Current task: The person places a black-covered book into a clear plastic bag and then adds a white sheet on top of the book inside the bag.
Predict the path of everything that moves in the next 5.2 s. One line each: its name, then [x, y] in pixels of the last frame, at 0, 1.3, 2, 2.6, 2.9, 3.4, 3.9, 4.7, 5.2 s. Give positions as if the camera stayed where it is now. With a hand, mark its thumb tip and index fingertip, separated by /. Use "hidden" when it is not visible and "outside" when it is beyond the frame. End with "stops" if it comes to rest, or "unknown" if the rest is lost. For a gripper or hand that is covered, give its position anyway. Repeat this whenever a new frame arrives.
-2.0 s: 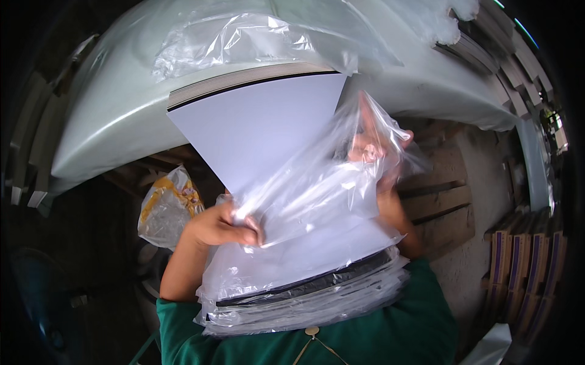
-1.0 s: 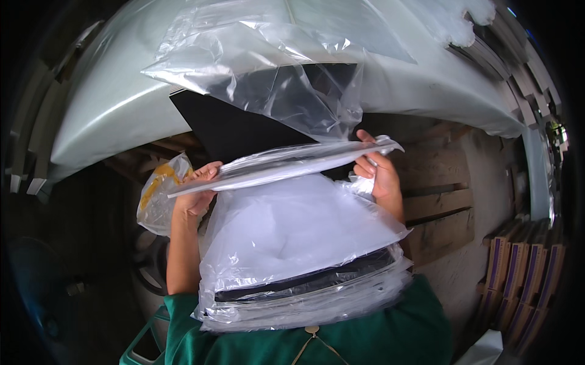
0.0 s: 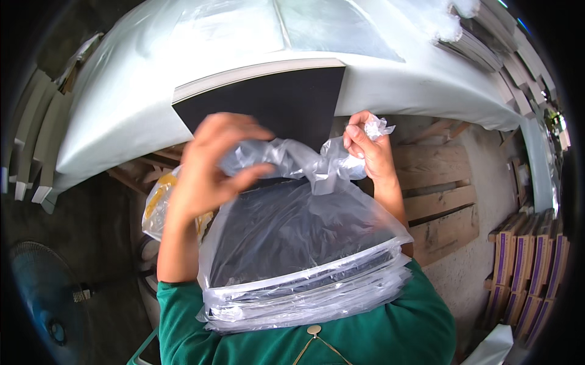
clear plastic bag: [274, 160] [289, 132] [323, 180] [312, 174] [311, 173] [307, 173] [305, 169] [311, 172] [297, 179]
bunch of clear plastic bags: [343, 157] [359, 173] [361, 189] [356, 160] [355, 154] [353, 154] [351, 153] [352, 157] [340, 166]
left hand: [270, 174]/[265, 136] [252, 143]/[248, 147] [297, 199]/[301, 189] [301, 159]/[303, 158] [302, 159]/[302, 155] [294, 152]/[295, 162] [289, 150]/[287, 155] [310, 170]/[306, 172] [262, 133]/[278, 149]
right hand: [354, 127]/[354, 126] [369, 143]/[358, 141] [346, 161]/[336, 179] [322, 163]/[317, 155] [324, 150]/[320, 148] [326, 152]/[321, 156] [338, 150]/[328, 153] [328, 165]/[330, 173] [316, 184]/[305, 167]

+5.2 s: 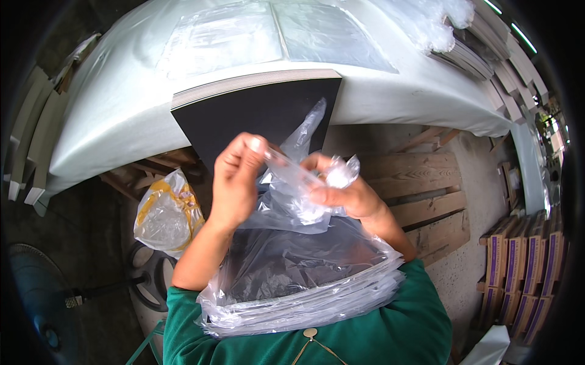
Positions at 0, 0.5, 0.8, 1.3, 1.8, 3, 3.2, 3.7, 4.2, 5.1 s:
black and white board: [258, 120] [258, 120] [258, 120] [258, 120] [259, 132] [254, 223] [256, 224] [290, 244] stops
clear plastic bag: [294, 187] [316, 175] [291, 179] [265, 128] [268, 168] [252, 223] [255, 224] [290, 244] stops
clear plastic bag: hidden hidden hidden hidden hidden hidden hidden hidden [278, 136] [295, 148]
bunch of clear plastic bags: [336, 175] [380, 157] [370, 177] [348, 151] [364, 166] [337, 203] [345, 207] [362, 150] [281, 147] [303, 148]
left hand: [262, 142]/[277, 157] [250, 200]/[251, 201] [217, 169]/[233, 172] [184, 154]/[189, 127] [178, 165]/[165, 129] [225, 194]/[227, 193] [224, 190]/[225, 190] [188, 173]/[179, 148] [279, 167]/[273, 171] [263, 162]/[259, 158]
right hand: [313, 192]/[302, 176] [378, 136]/[365, 142] [374, 177]/[352, 172] [363, 111]/[360, 95] [367, 142]/[360, 116] [310, 184]/[308, 181] [310, 187]/[308, 182] [325, 130]/[305, 129] [286, 147]/[276, 148] [284, 152]/[278, 143]

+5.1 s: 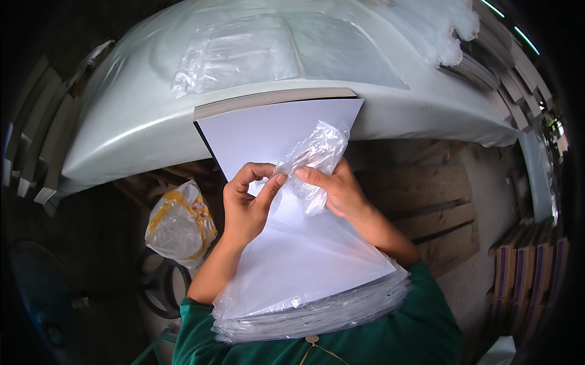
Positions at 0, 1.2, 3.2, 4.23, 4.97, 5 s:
black and white board: [270, 141] [270, 141] [270, 141] [270, 141] [294, 236] [295, 230]
clear plastic bag: [313, 164] [310, 172] [326, 197] [268, 197] [295, 227] [297, 226]
bunch of clear plastic bags: [320, 164] [320, 167] [385, 156] [351, 171] [376, 191] [371, 190]
left hand: [282, 177]/[277, 173] [292, 186]/[286, 182] [258, 224]/[259, 225] [166, 227]/[190, 200] [228, 221]/[230, 214] [229, 216]/[231, 210]
right hand: [302, 168]/[296, 160] [306, 172]/[298, 167] [387, 148]/[375, 158] [336, 177]/[335, 156] [379, 201]/[364, 187] [368, 199]/[356, 188]

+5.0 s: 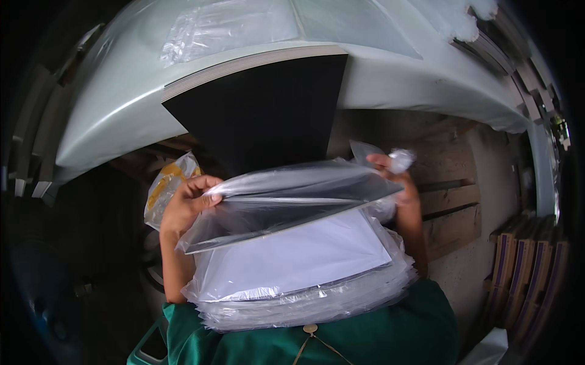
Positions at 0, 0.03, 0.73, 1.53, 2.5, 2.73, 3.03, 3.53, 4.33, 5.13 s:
black and white board: [292, 210] [295, 203] [288, 179] [306, 243] [306, 243] [306, 243] [306, 243] [306, 243] [306, 243] hidden
black and white board: [265, 111] [265, 111] [265, 111] [265, 111] [265, 111] [265, 111] [265, 111] [265, 111] [279, 155] [294, 226]
clear plastic bag: [292, 201] [295, 199] [288, 179] [306, 243] [306, 243] [306, 243] [306, 243] [306, 243] [306, 243] hidden
clear plastic bag: hidden hidden hidden [310, 142] [309, 160] [280, 158] [290, 158] [282, 153] [277, 155] [294, 226]
bunch of clear plastic bags: [382, 164] [376, 162] [403, 99] [320, 137] [364, 130] [371, 154] [365, 148] [359, 167] [394, 174] [381, 200]
left hand: [221, 195]/[224, 187] [223, 189]/[226, 183] [223, 187]/[239, 166] [286, 154]/[285, 151] [292, 160]/[289, 183] [202, 141]/[227, 146] [213, 162]/[227, 154] [169, 177]/[181, 139] [215, 172]/[220, 166] [234, 178]/[233, 174]
right hand: [384, 175]/[369, 159] [372, 172]/[360, 160] [435, 52]/[403, 38] [312, 136]/[300, 131] [337, 137]/[357, 139] [364, 158]/[358, 153] [376, 150]/[361, 148] [363, 111]/[379, 124] [363, 152]/[358, 152] [328, 160]/[330, 164]

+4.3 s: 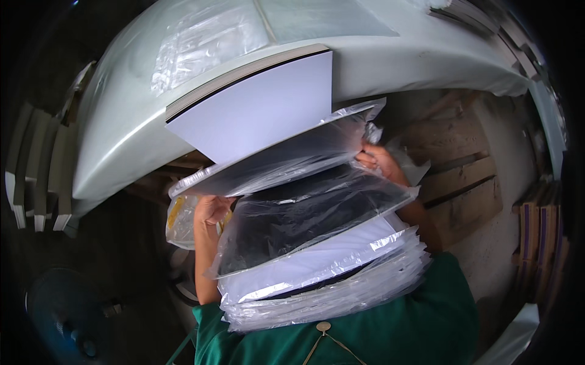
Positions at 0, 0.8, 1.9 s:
black and white board: [279, 160] [309, 225] [303, 242]
clear plastic bag: [279, 160] [310, 226] [303, 242]
bunch of clear plastic bags: [398, 160] [391, 187] [312, 153]
left hand: [223, 185]/[228, 179] [246, 188]/[244, 184] [279, 162]/[281, 169]
right hand: [363, 143]/[357, 144] [333, 157]/[336, 160] [308, 146]/[302, 138]

